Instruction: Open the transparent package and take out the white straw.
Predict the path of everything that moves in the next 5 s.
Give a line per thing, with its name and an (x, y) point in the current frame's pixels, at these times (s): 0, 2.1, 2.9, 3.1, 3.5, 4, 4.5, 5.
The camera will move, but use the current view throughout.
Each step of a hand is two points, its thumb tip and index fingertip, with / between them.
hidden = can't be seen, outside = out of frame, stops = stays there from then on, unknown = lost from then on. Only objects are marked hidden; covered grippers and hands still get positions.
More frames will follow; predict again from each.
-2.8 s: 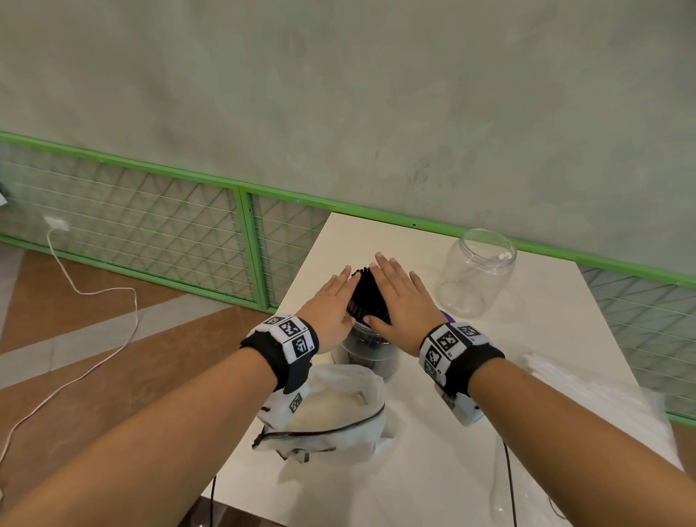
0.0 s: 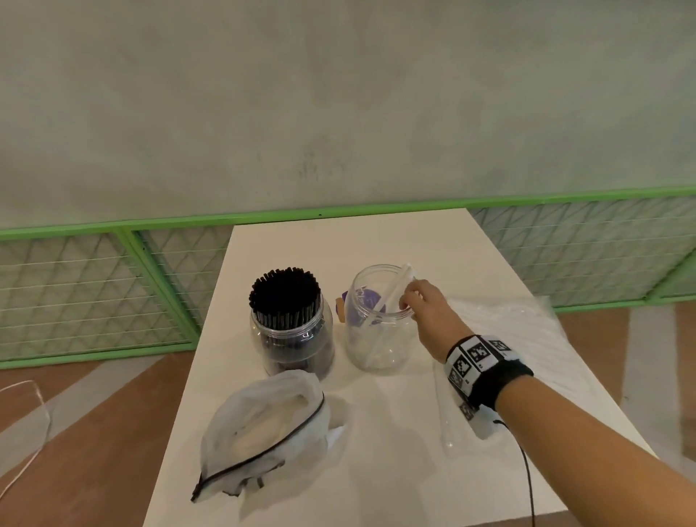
transparent plastic package: (522, 353) hidden (528, 392) (541, 399) (530, 411) (477, 391) (474, 380) (512, 309)
large bundle of white straws: (533, 353) hidden (529, 397) (549, 412) (542, 425) (493, 408) (490, 392) (511, 315)

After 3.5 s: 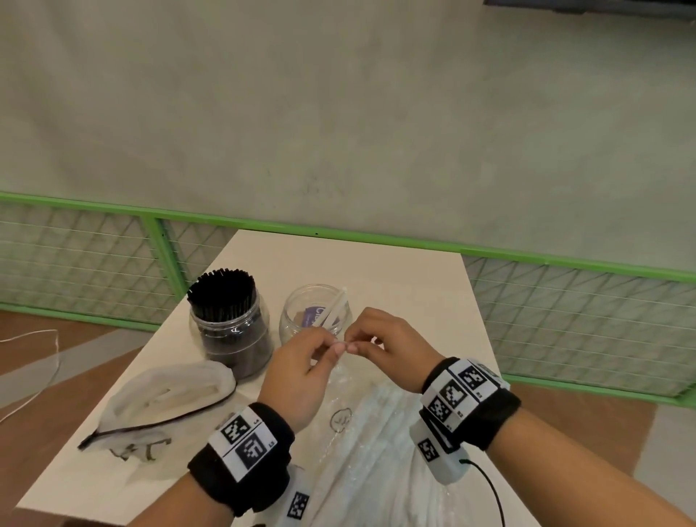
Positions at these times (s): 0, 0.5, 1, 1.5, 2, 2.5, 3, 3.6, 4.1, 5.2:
transparent plastic package: (370, 446) (348, 419) (346, 407) (375, 341) (352, 338) (360, 359) (360, 369) (361, 366) (363, 367) (343, 341)
large bundle of white straws: (375, 462) (357, 439) (357, 423) (373, 347) (363, 347) (367, 400) (367, 408) (368, 404) (371, 414) (292, 379)
left hand: (343, 344)/(340, 357) (256, 328)/(261, 345) (238, 331)/(244, 348) (356, 352)/(343, 315) (314, 361)/(299, 318) (304, 356)/(307, 344) (306, 364)/(303, 368) (336, 437)/(307, 385) (332, 434)/(310, 386) (283, 349)/(270, 313)
right hand: (347, 345)/(345, 346) (436, 341)/(434, 344) (461, 322)/(457, 325) (400, 251)/(399, 234) (430, 292)/(424, 296) (425, 292)/(418, 300) (409, 300)/(407, 300) (417, 296)/(411, 302) (429, 299)/(398, 291) (415, 322)/(417, 325)

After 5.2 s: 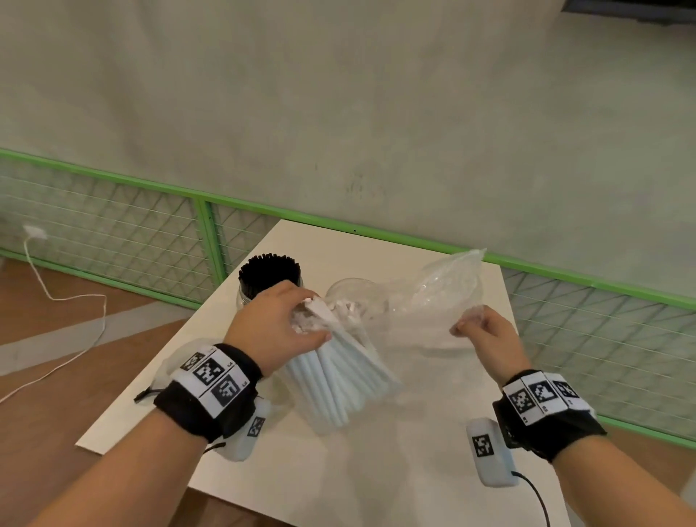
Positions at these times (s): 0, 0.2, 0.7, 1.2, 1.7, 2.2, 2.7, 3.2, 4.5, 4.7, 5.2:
transparent plastic package: (386, 335) (386, 361) (376, 371) (374, 369) (376, 371) (368, 372) (365, 378) (367, 390) (350, 392) (348, 394) (354, 405)
large bundle of white straws: (337, 364) (337, 380) (344, 378) (345, 377) (348, 374) (346, 370) (344, 368) (357, 364) (347, 367) (346, 366) (352, 358)
left hand: (333, 334)/(320, 299) (341, 353)/(332, 322) (349, 361)/(341, 328) (349, 365)/(339, 346) (341, 359)/(330, 357) (307, 359)/(304, 359) (314, 384)/(302, 393) (337, 377)/(344, 312) (294, 341)/(305, 351) (289, 340)/(292, 328) (346, 377)/(333, 333)
right hand: (458, 325)/(460, 329) (454, 362)/(459, 361) (413, 356)/(410, 342) (421, 354)/(435, 357) (404, 342)/(425, 354) (394, 382)/(399, 333) (382, 393)/(395, 322) (360, 381)/(393, 310) (348, 389)/(355, 324) (349, 384)/(356, 321) (351, 376)/(376, 309)

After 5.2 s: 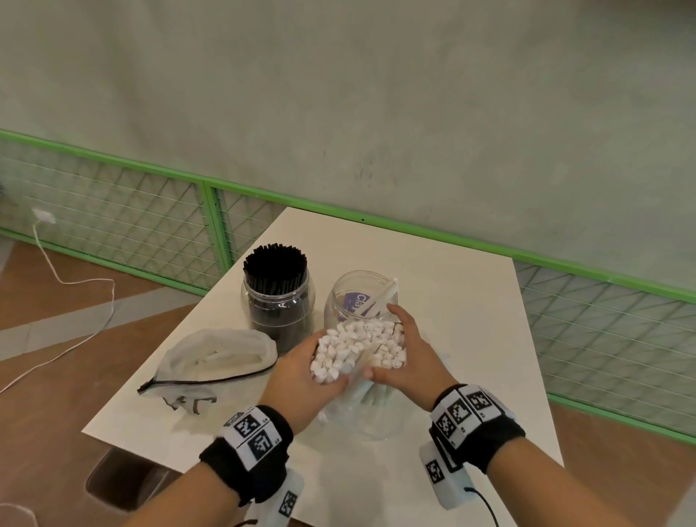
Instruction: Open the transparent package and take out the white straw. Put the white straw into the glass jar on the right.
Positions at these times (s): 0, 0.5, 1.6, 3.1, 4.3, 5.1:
large bundle of white straws: (359, 356) (351, 353) (352, 388) (344, 385) (353, 376) (355, 377)
handful of white straws: hidden hidden (384, 361) (412, 330) (450, 240) (367, 295)
left hand: (353, 376)/(340, 330) (349, 370)/(330, 325) (367, 373)/(367, 345) (350, 356)/(355, 347) (352, 355)/(357, 345) (354, 354)/(360, 343)
right hand: (358, 375)/(386, 305) (346, 361)/(376, 309) (373, 369)/(367, 358) (401, 298)/(414, 292) (465, 184)/(475, 171) (377, 346)/(376, 311)

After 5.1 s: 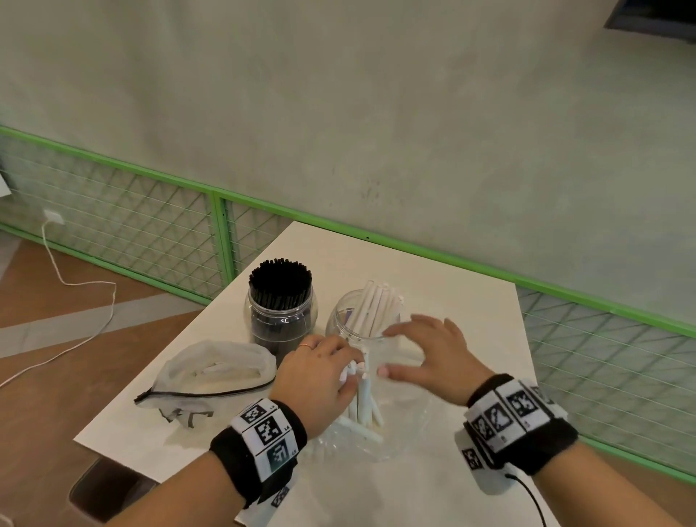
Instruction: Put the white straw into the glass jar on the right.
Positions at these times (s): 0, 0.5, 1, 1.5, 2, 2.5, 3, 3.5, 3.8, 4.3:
transparent plastic package: (375, 415) (361, 441) (344, 436) (298, 377) (257, 399) (249, 414) (265, 416) stops
large bundle of white straws: (355, 399) (352, 403) (343, 394) (277, 315) (241, 349) (238, 352) (229, 371) (220, 371) (230, 368) (249, 366)
handful of white straws: hidden hidden hidden hidden hidden hidden (274, 362) (268, 362) (273, 357) (367, 258)
left hand: (356, 375)/(361, 364) (348, 443)/(352, 353) (333, 401)/(346, 345) (278, 298)/(297, 237) (232, 337)/(251, 290) (248, 348)/(253, 308) (250, 366)/(272, 314) (249, 341)/(255, 334) (251, 337)/(256, 333) (255, 338)/(260, 334)
right hand: (380, 370)/(379, 333) (393, 465)/(380, 378) (408, 388)/(389, 387) (353, 318)/(335, 312) (301, 343)/(287, 340) (227, 369)/(278, 305) (245, 363)/(249, 339) (254, 357)/(250, 348) (253, 335)/(251, 337) (384, 212)/(387, 214)

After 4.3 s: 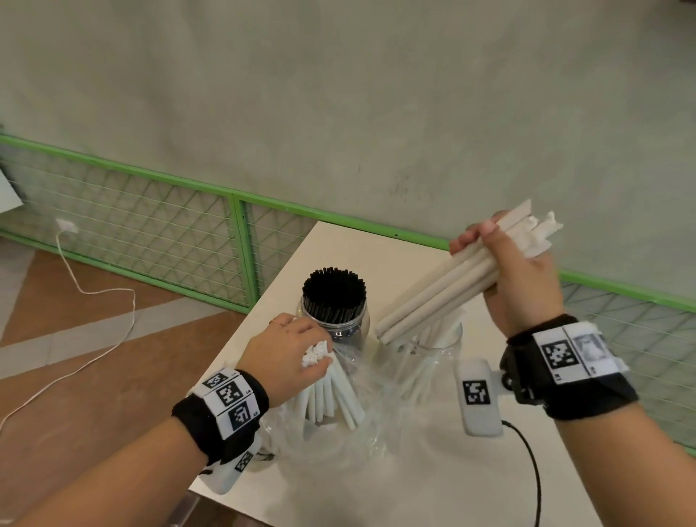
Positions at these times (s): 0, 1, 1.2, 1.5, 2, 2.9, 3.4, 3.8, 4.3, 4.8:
large bundle of white straws: (324, 389) (332, 386) (332, 386) (331, 385) (333, 395) (318, 403) (312, 399) stops
handful of white straws: (465, 276) (419, 322) (417, 323) (423, 319) (443, 332) stops
handful of white straws: hidden hidden hidden hidden hidden (336, 372) (343, 373) (352, 385) (351, 386) (438, 286)
right hand: (479, 224)/(487, 227) (403, 303)/(427, 263) (405, 301)/(407, 292) (411, 296)/(413, 283) (351, 363)/(348, 351) (310, 385)/(312, 362) (316, 371)/(322, 349) (334, 368)/(345, 345) (333, 377)/(334, 363) (438, 248)/(426, 251)

